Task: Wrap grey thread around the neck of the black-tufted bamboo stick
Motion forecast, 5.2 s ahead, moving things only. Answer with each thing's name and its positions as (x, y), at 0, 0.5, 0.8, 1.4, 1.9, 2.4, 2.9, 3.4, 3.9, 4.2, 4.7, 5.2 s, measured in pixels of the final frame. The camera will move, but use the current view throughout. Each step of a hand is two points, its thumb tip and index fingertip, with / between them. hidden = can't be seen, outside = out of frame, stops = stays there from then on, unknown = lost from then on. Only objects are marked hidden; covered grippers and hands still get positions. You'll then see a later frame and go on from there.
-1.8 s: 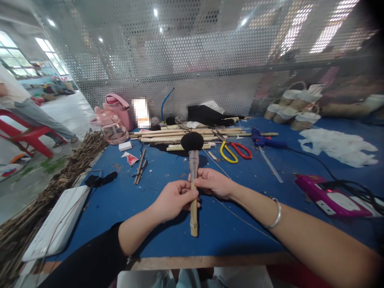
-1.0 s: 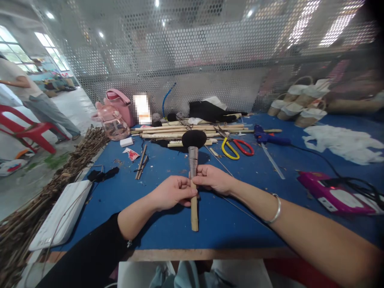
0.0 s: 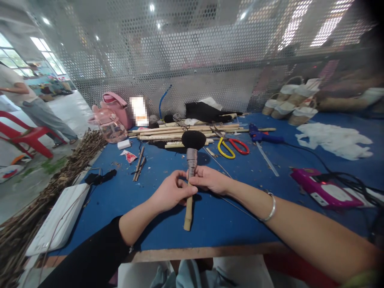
black-tufted bamboo stick: (191, 174) (181, 165) (177, 160) (166, 157) (164, 156) (167, 158) (184, 167) (183, 165) (184, 167) (190, 165) stops
grey thread: (231, 203) (251, 196) (210, 210) (233, 235) (228, 230) (230, 236) (226, 229) (224, 227) stops
left hand: (198, 188)/(192, 178) (185, 174)/(184, 162) (179, 169)/(179, 156) (170, 161)/(165, 152) (168, 160)/(164, 152) (171, 162)/(166, 152) (186, 177)/(187, 162) (183, 176)/(183, 162) (184, 174)/(187, 168) (187, 178)/(191, 166) (187, 176)/(191, 167) (188, 179)/(193, 166)
right hand: (188, 180)/(190, 182) (192, 211)/(192, 208) outside (195, 142)/(197, 145) (209, 105)/(210, 112) (223, 162)/(223, 163) (185, 190)/(176, 175) (184, 176)/(189, 181) (186, 177)/(186, 184) (194, 185)/(187, 164) (193, 184)/(187, 174) (190, 183)/(188, 179)

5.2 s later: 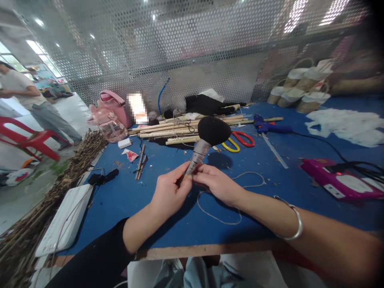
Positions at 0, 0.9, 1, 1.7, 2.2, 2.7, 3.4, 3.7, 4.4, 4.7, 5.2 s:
black-tufted bamboo stick: (194, 163) (192, 165) (192, 165) (192, 167) (193, 167) (191, 170) (191, 171) (191, 172) (194, 170) stops
left hand: (190, 176)/(196, 162) (199, 178)/(192, 178) (197, 175)/(193, 176) (199, 176)/(200, 179) (200, 176)/(198, 181) (201, 181)/(200, 183) (202, 182)/(201, 184) (203, 185)/(191, 187) (205, 187)/(197, 187) (203, 185)/(197, 188) (203, 186)/(199, 190)
right hand: (193, 180)/(190, 176) (191, 172)/(195, 171) (192, 171)/(194, 170) (193, 171)/(191, 171) (192, 172)/(191, 173) stops

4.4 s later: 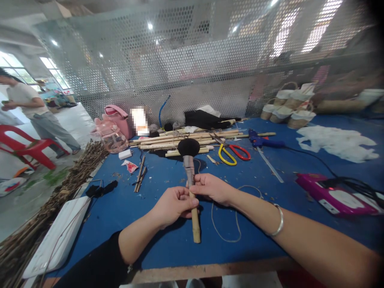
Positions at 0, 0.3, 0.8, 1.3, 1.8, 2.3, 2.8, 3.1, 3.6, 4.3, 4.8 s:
grey thread: (232, 241) (231, 241) (232, 240) (233, 238) (232, 236) (231, 233) (231, 229) (232, 232) (234, 230) (237, 232) (227, 224)

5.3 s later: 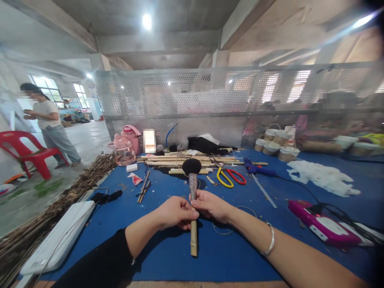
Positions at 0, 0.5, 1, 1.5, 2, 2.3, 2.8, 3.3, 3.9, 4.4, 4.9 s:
grey thread: (223, 234) (224, 232) (226, 227) (248, 207) (247, 208) (246, 207) (245, 207) (243, 206) (243, 206) (239, 207) (236, 205)
left hand: (202, 216)/(192, 217) (203, 215)/(191, 216) (200, 214)/(192, 217) (201, 217)/(198, 220) (202, 214)/(194, 217) (202, 213)/(191, 215) (201, 213)/(194, 216) (201, 213)/(196, 217) (203, 211)/(194, 214) (202, 207)/(195, 210) (200, 204)/(195, 207)

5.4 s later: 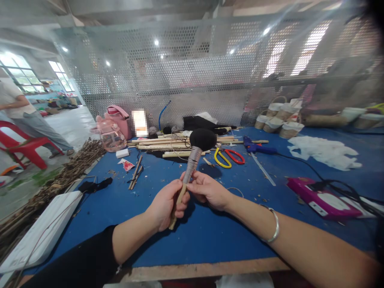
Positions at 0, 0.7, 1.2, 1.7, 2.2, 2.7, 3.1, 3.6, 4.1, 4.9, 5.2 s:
black-tufted bamboo stick: (188, 174) (186, 175) (187, 172) (187, 175) (185, 179) (186, 178) (187, 182) (188, 179) (187, 183) stops
grey thread: (236, 189) (235, 190) (234, 190) (215, 206) (196, 166) (196, 168) hidden hidden hidden hidden hidden
left hand: (184, 181)/(188, 186) (182, 179)/(186, 188) (191, 183)/(184, 188) (192, 183)/(193, 191) (197, 199)/(185, 195) (197, 195)/(188, 194) (198, 198)/(190, 197) (196, 196)/(187, 196) (196, 198)/(186, 197) (195, 200)/(188, 202) (192, 199)/(189, 198)
right hand: (185, 185)/(182, 179) (186, 185)/(181, 180) (184, 180)/(182, 180) (187, 180)/(186, 182) (184, 183)/(185, 185) (182, 181)/(186, 183) (181, 183)/(185, 185) (183, 185)/(186, 184) (181, 187)/(186, 186) (181, 187)/(186, 186) (178, 189)/(184, 187)

